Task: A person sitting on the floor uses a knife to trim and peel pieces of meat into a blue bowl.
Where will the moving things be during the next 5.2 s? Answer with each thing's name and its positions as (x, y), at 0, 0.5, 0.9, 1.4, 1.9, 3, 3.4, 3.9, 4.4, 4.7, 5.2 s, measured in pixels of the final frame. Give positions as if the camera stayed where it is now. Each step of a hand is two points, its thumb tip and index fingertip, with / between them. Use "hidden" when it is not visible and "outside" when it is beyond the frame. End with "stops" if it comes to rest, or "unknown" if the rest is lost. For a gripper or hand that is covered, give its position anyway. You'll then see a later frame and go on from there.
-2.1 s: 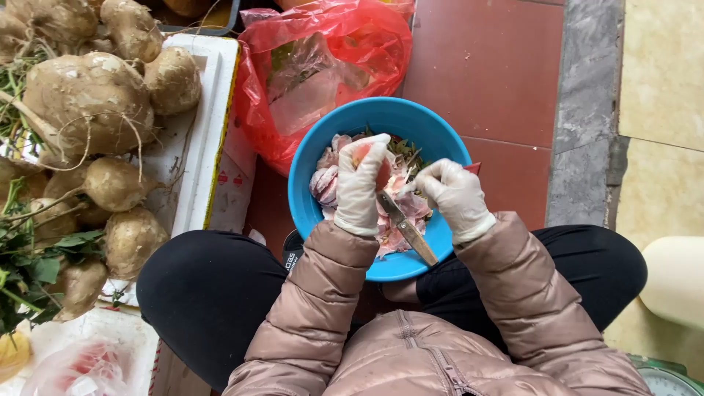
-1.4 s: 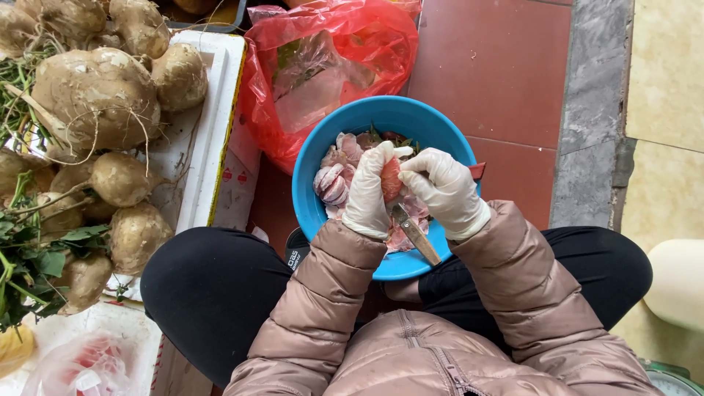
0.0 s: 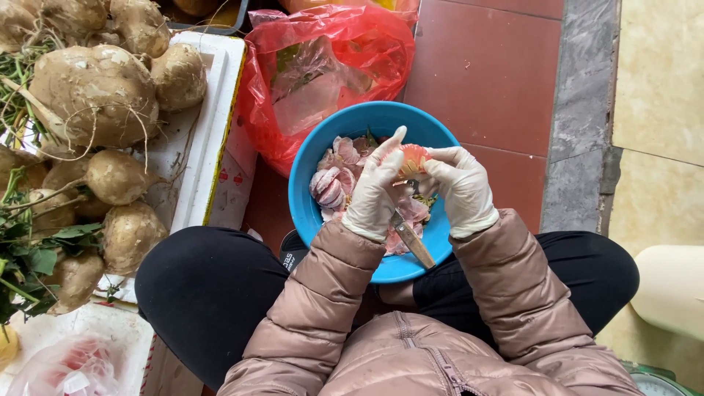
pink pomelo segment: (411, 162) (404, 173) (410, 174) (408, 174) (411, 173) (414, 187) (415, 192) (416, 192) (417, 192) (413, 189) (408, 176)
left hand: (401, 152)/(401, 131) (394, 148)/(406, 140) (403, 149)/(414, 145) (401, 152)/(412, 150) (414, 170)/(414, 158) (412, 175)/(415, 166) (413, 177)/(417, 172) (416, 172)/(426, 177) (417, 172)/(426, 177) (415, 169)/(421, 167) (406, 157)/(406, 144)
right hand: (429, 164)/(428, 154) (421, 174)/(423, 163) (410, 183)/(414, 164) (412, 184)/(411, 166) (421, 185)/(418, 168) (423, 178)/(419, 172) (432, 179)/(424, 181) (429, 181)/(430, 179) (430, 181)/(430, 180) (428, 182)/(427, 172) (422, 188)/(425, 176)

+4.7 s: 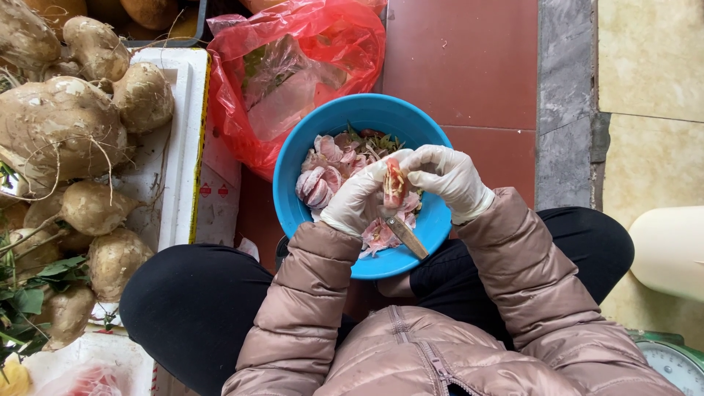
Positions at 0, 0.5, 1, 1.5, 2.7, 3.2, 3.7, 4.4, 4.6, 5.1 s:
pink pomelo segment: (394, 183) (386, 170) (388, 167) (389, 163) (387, 168) (391, 168) (391, 172) (388, 165) stops
left hand: (393, 162)/(401, 159) (382, 151)/(383, 137) (385, 156)/(383, 132) (394, 164)/(384, 131) (376, 157)/(381, 135) (389, 161)/(389, 153) (388, 162)/(392, 160) (379, 156)/(384, 148) stops
right hand: (408, 174)/(406, 164) (403, 180)/(405, 169) (403, 173)/(405, 163) (398, 179)/(404, 169) (420, 186)/(423, 191) (403, 177)/(389, 170) (395, 179)/(386, 174) (433, 174)/(427, 159) (414, 178)/(414, 176) (425, 182)/(420, 144)

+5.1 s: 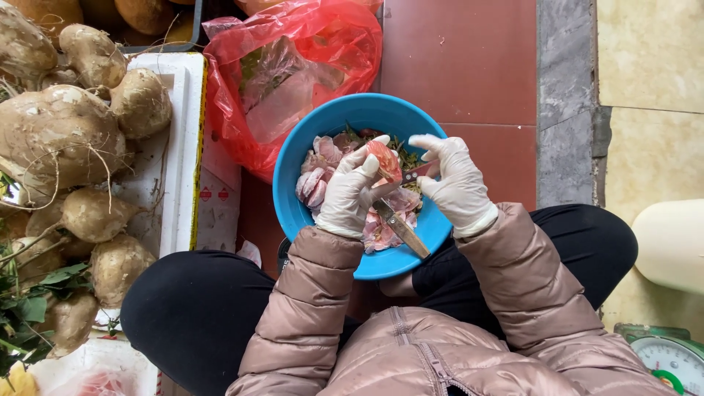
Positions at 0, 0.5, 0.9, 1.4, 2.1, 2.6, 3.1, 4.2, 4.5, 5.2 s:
pink pomelo segment: (385, 162) (387, 161) (386, 159) (392, 165) (397, 174) (393, 163) stops
left hand: (376, 156)/(380, 140) (380, 162)/(381, 146) (388, 165)/(385, 149) (395, 168)/(387, 153) (397, 173)/(391, 158) (399, 173)/(386, 146) (396, 173)/(387, 149) (403, 172)/(387, 146) (401, 172)/(386, 145) (389, 163)/(378, 147)
right hand: (423, 179)/(416, 141) (392, 170)/(388, 142) (396, 162)/(394, 140) (397, 164)/(394, 140) (409, 159)/(397, 143) (388, 175)/(397, 139) (403, 173)/(399, 142) (396, 184)/(393, 140) (402, 183)/(397, 137) (402, 174)/(397, 138)

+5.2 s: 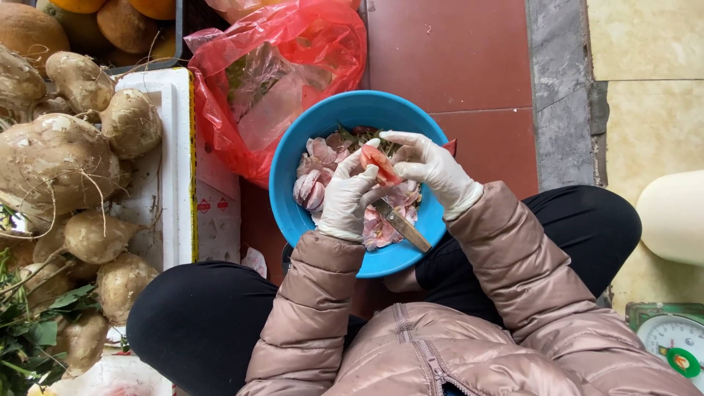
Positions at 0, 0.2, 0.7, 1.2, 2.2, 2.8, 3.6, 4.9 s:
pink pomelo segment: (378, 164) (377, 162) (378, 162) (384, 165) (386, 169) (391, 178) (387, 182) (368, 181)
left hand: (378, 162)/(368, 146) (374, 161)/(364, 149) (381, 163)/(371, 153) (386, 166)/(379, 161) (408, 173)/(393, 160) (402, 175)/(387, 159) (371, 158)/(377, 162) (345, 146)/(376, 145)
right hand: (394, 172)/(387, 136) (379, 181)/(382, 144) (372, 169)/(375, 142) (376, 164)/(371, 136) (378, 158)/(375, 147) (381, 145)/(377, 151) (399, 142)/(391, 149) (364, 193)/(356, 143)

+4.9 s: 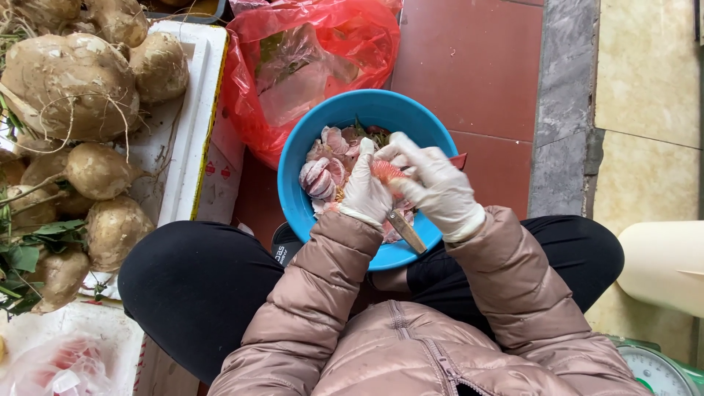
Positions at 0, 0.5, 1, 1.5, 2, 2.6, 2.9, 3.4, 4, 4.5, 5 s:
pink pomelo segment: (386, 174) (392, 171) (371, 170) (361, 169) (358, 161) (360, 154) (369, 155) (387, 164) (398, 162) (398, 185) (380, 161)
wooden-handled knife: (401, 225) (401, 225) (401, 225) (403, 206) (426, 201) (399, 205) (396, 201) (393, 202) (388, 205) (396, 184) (405, 212)
left hand: (366, 138)/(395, 143) (365, 134)/(399, 139) (352, 130)/(392, 144) (342, 126)/(375, 137) (338, 125)/(375, 128) (344, 123)/(381, 125) (355, 124)/(393, 132) (383, 144)/(390, 149) (393, 126)/(422, 148) (394, 118)/(414, 147) (372, 124)/(406, 144)
right hand: (385, 183)/(388, 132) (402, 172)/(413, 126) (392, 189)/(404, 144) (397, 197)/(398, 182) (432, 201)/(415, 155) (391, 224)/(384, 169) (386, 223)/(383, 166) (394, 225)/(391, 163) (385, 223)/(378, 169) (407, 209)/(410, 162) (410, 230)/(423, 163)

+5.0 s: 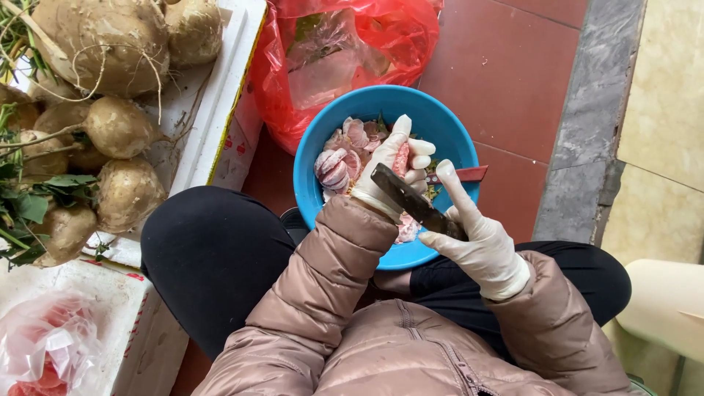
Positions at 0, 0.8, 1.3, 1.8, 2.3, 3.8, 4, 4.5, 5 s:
pink pomelo segment: (400, 161) (408, 172) (413, 180) (375, 156) (357, 162) (11, 362) hidden hidden hidden
wooden-handled knife: (427, 215) (416, 196) (461, 178) (387, 215) (382, 236) hidden hidden hidden hidden
left hand: (399, 123)/(431, 147) (417, 128)/(437, 163) (429, 129)/(436, 166) (413, 122)/(434, 157) (332, 107)/(372, 138) outside/(12, 343) outside outside outside
right hand: (422, 234)/(447, 169) (411, 227)/(413, 172) (459, 192)/(457, 153) (470, 164)/(452, 163) (389, 214)/(395, 215) (155, 224)/(113, 202) (170, 235)/(129, 216) (200, 227)/(165, 208) (216, 221)/(191, 205)

